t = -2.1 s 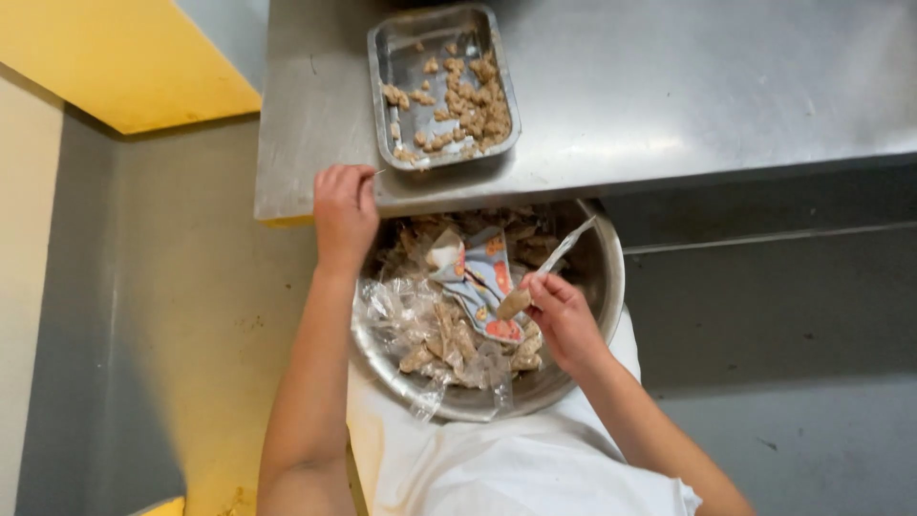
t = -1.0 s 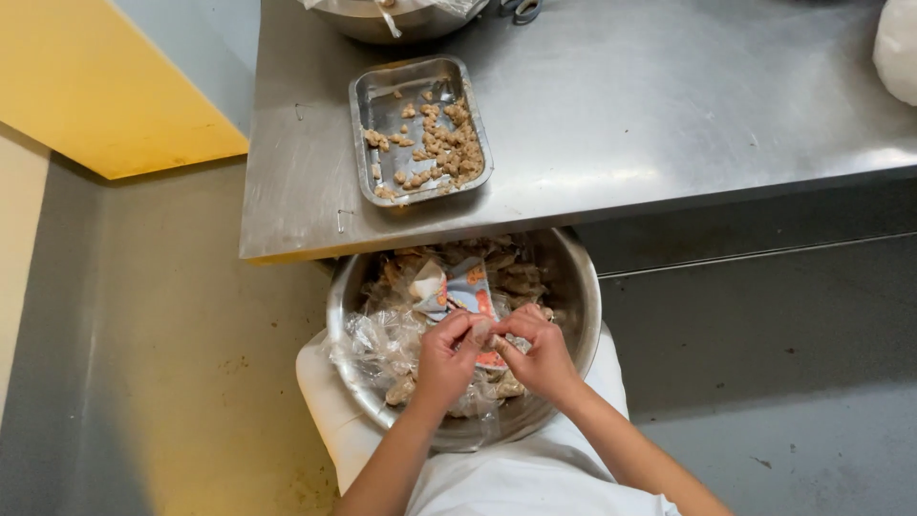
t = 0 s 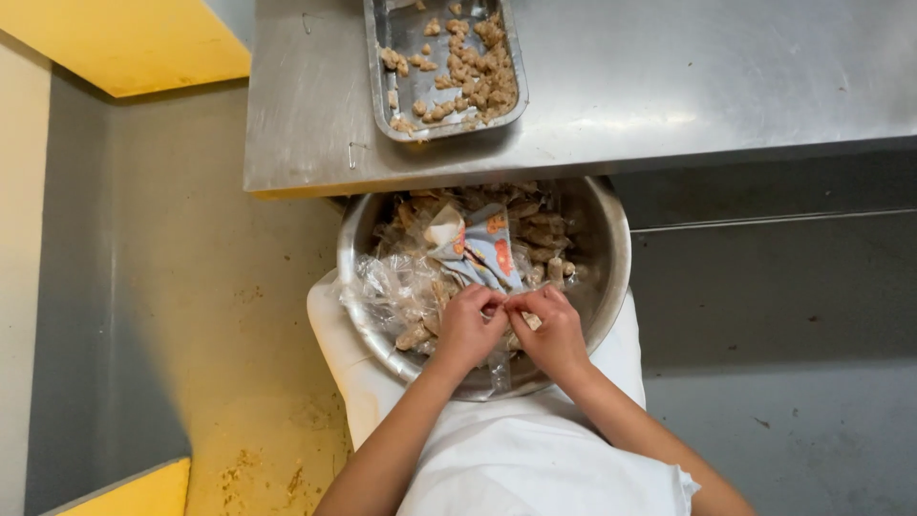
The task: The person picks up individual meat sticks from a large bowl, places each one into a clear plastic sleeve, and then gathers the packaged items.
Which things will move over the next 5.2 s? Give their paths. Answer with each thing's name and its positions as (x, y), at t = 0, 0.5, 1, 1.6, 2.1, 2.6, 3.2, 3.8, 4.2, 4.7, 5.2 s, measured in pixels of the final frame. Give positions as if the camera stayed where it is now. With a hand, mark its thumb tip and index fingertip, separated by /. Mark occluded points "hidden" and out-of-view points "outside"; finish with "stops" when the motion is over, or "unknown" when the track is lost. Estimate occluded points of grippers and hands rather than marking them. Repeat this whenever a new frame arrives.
meat stick in clear plastic sleeve: (513, 315) (527, 315) (501, 314) (502, 238) hidden hidden hidden hidden hidden hidden hidden
meat stick in clear plastic sleeve: hidden hidden hidden hidden (572, 264) (570, 286) (544, 302) (512, 302) (515, 288) (516, 272) (505, 281)
left hand: (505, 311)/(507, 304) (501, 245)/(509, 233) (503, 289)/(514, 306) (492, 261)/(506, 241) (551, 323)/(545, 314) (573, 301)/(579, 280) (542, 280)/(560, 295) (394, 188)/(384, 171) (349, 184)/(351, 177) (510, 260)/(523, 256) (349, 128)/(352, 128)
right hand: (509, 309)/(506, 306) (527, 285)/(517, 291) (498, 313)/(495, 317) (549, 267)/(561, 256) (568, 258)/(571, 252) (571, 268)/(555, 263) (543, 296)/(518, 283) (507, 304)/(497, 318) (521, 277)/(515, 282) (532, 247)/(525, 244) (514, 266)/(508, 275)

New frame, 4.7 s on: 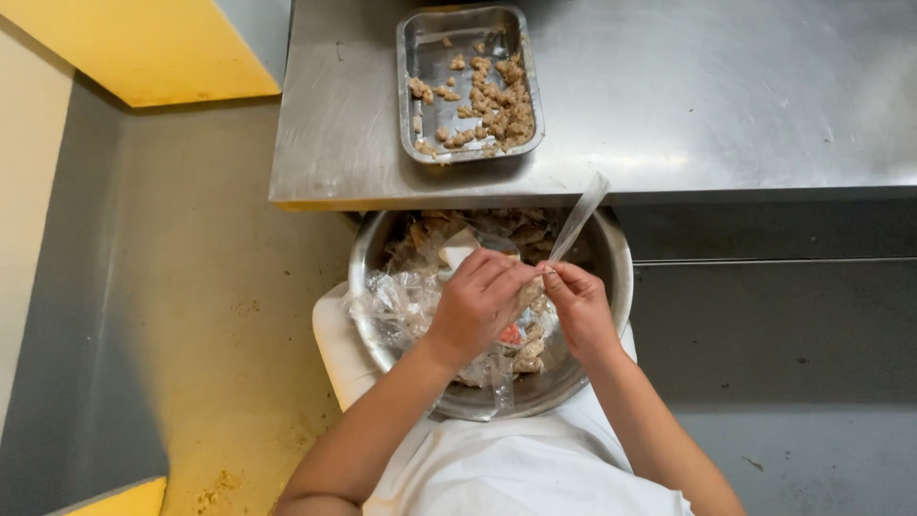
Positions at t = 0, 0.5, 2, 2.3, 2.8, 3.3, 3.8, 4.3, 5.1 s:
meat stick in clear plastic sleeve: (530, 290) (515, 299) (512, 325) (509, 327) (520, 322) (547, 331) (520, 315) (498, 274) hidden
light blue patterned cloth: (490, 294) (490, 294) (490, 294) (490, 294) (490, 294) (490, 294) (504, 287) (468, 259) (468, 259)
left hand: (528, 276)/(541, 273) (376, 147)/(379, 148) (505, 324)/(501, 322) (502, 321)/(503, 312) (512, 317)/(516, 313) (522, 272)/(529, 266) (524, 289)/(529, 297) (508, 299)/(498, 256) (528, 331)/(524, 316)
right hand: (543, 267)/(537, 265) (525, 286)/(518, 293) (515, 319)/(514, 307) (510, 316)/(514, 303) (524, 319)/(519, 308) (544, 296)/(529, 302) (518, 318)/(516, 323) (522, 253)/(508, 245) (554, 249)/(551, 250)

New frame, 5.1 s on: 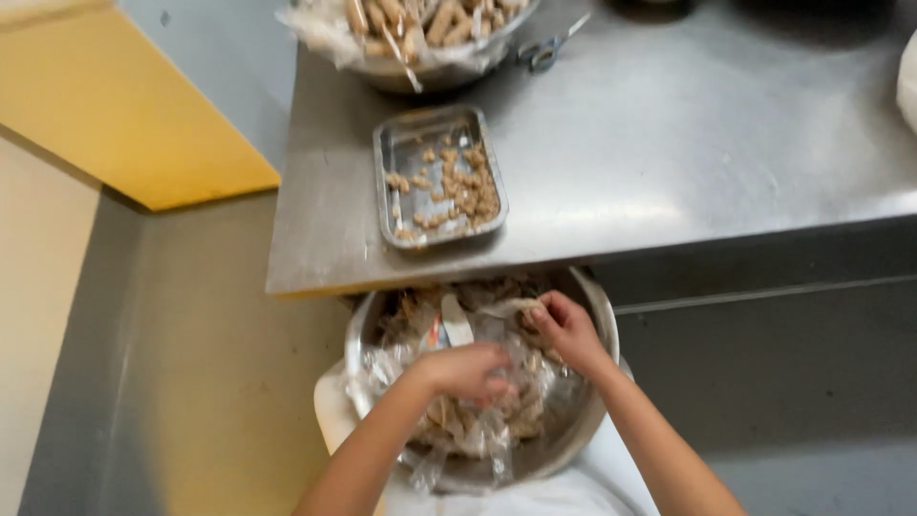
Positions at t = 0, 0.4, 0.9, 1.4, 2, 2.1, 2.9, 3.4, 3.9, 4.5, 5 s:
meat stick in clear plastic sleeve: (527, 312) (519, 347) (488, 358) (519, 373) (502, 351) (509, 348) (516, 358) (498, 397) (502, 389) (506, 394) (506, 405)
left hand: (510, 396)/(508, 379) (539, 335)/(537, 316) (475, 328)/(482, 354) (384, 288)/(378, 256) (485, 331)/(493, 331) (500, 337)/(502, 338) (453, 319)/(455, 289) (480, 357)/(487, 371) (492, 381)/(495, 380) (488, 386)/(493, 380) (465, 342)/(468, 337)
right hand: (534, 310)/(532, 311) (521, 353)/(513, 344) (496, 362)/(489, 381) (511, 373)/(509, 372) (520, 321)/(513, 321) (516, 324)/(508, 325) (508, 345)/(505, 352) (501, 369)/(500, 366) (505, 380)/(504, 373) (498, 386)/(493, 376) (501, 374)/(495, 384)

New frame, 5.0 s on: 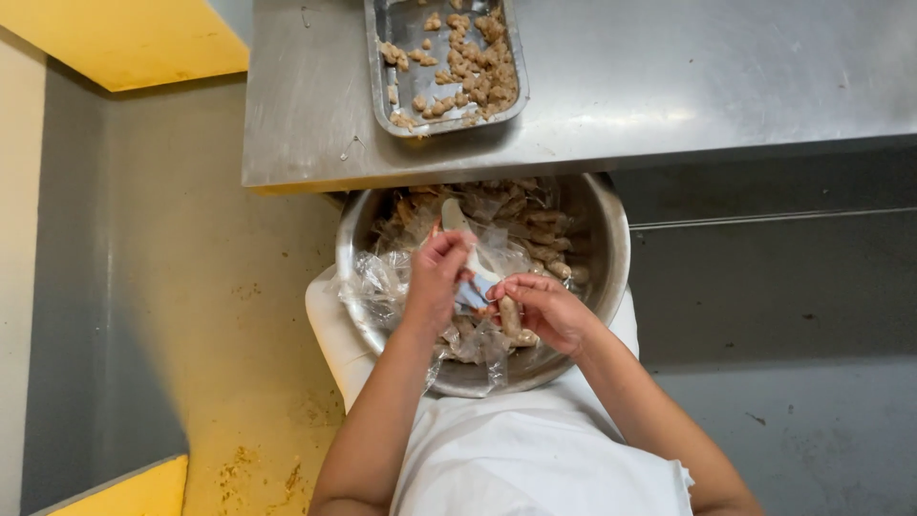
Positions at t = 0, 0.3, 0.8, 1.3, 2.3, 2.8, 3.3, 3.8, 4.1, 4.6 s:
meat stick in clear plastic sleeve: (510, 315) (503, 299) (497, 305) (502, 274) hidden hidden hidden hidden hidden hidden
meat stick in clear plastic sleeve: hidden hidden hidden hidden (524, 293) (523, 288) (532, 289) (513, 278) (494, 285) (506, 284)
light blue patterned cloth: (468, 272) (498, 293) (498, 298) (478, 263) stops
left hand: (468, 248)/(472, 242) (505, 293)/(494, 252) (498, 287)/(506, 296) (522, 298)/(510, 250) (512, 262)/(520, 241) (506, 245)/(511, 252) (537, 267)/(549, 268) (506, 257)/(511, 281) (434, 215)/(449, 241) (488, 248)/(493, 249)
right hand: (506, 283)/(498, 293) (510, 279)/(504, 281) (497, 301)/(495, 304) (522, 260)/(510, 248) (522, 300)/(512, 274) (529, 298)/(515, 295) (524, 304)/(506, 284) (503, 297)/(491, 297) (499, 284)/(489, 299) (496, 276)/(496, 277)

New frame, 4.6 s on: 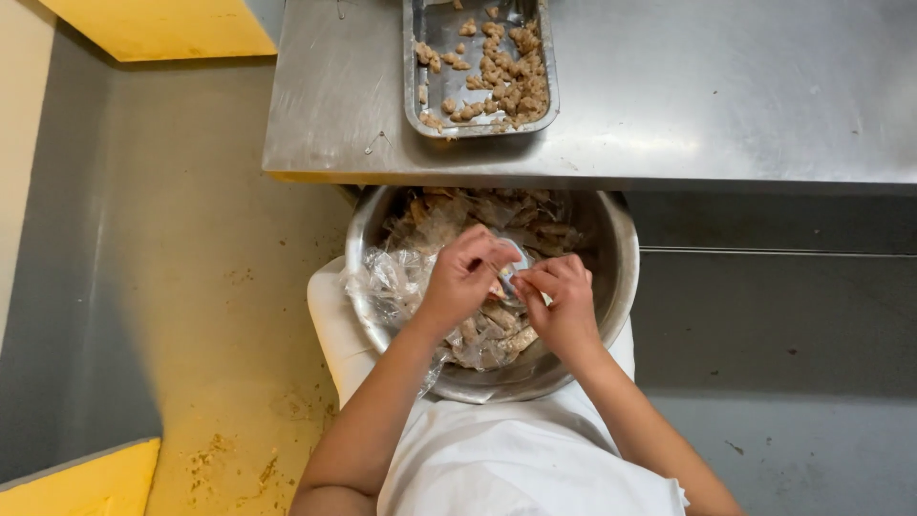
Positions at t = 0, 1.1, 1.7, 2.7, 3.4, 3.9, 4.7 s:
meat stick in clear plastic sleeve: (527, 291) (543, 301) (525, 291) (529, 278) (535, 296) (528, 314) (523, 304)
light blue patterned cloth: (507, 269) (507, 269) (507, 269) (507, 269) (507, 269) (507, 269) (528, 299)
left hand: (516, 253)/(520, 255) (378, 155)/(384, 136) (434, 204)/(455, 198) (417, 158)/(414, 152) (524, 299)/(523, 296) (517, 307)/(517, 303) (539, 298)/(538, 285)
right hand: (515, 282)/(515, 283) (565, 269)/(559, 273) (547, 268)/(546, 270) (555, 266)/(553, 259) (536, 288)/(538, 276) (525, 310)/(527, 298) (524, 295)/(515, 303)

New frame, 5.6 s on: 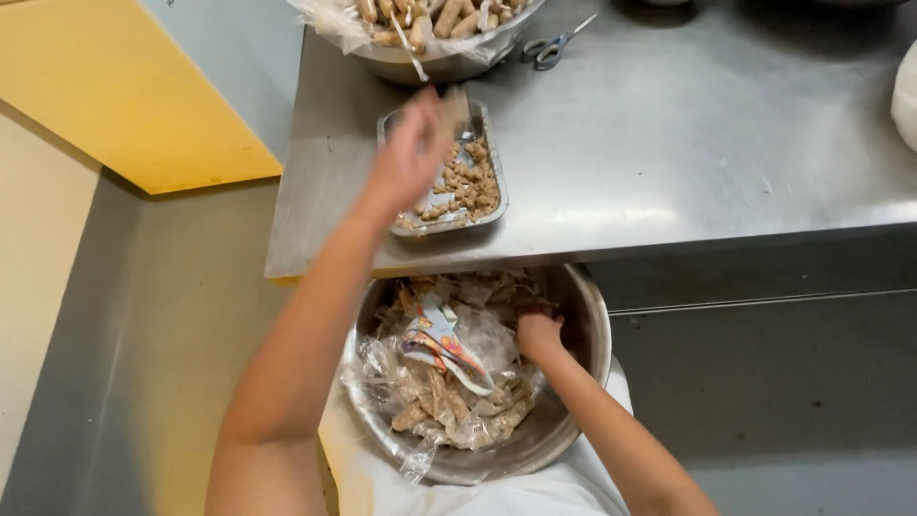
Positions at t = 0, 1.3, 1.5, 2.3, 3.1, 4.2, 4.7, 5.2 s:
meat stick in clear plastic sleeve: hidden (499, 347) (524, 355) (518, 336) (501, 318) (501, 374) (498, 378) (489, 365)
left hand: (458, 119)/(448, 109) (467, 291)/(463, 294) (394, 266)/(382, 239) (511, 321)/(509, 330) (522, 349)/(531, 358) (490, 370)/(492, 365) (488, 362)/(493, 358) (490, 337)/(499, 347)
right hand: (522, 334)/(522, 303) (505, 347)/(500, 365) (520, 353)/(518, 355) (530, 308)/(522, 316) (526, 309)/(523, 308) (501, 364)/(503, 351) (498, 373)/(491, 369) (491, 367)/(484, 369)

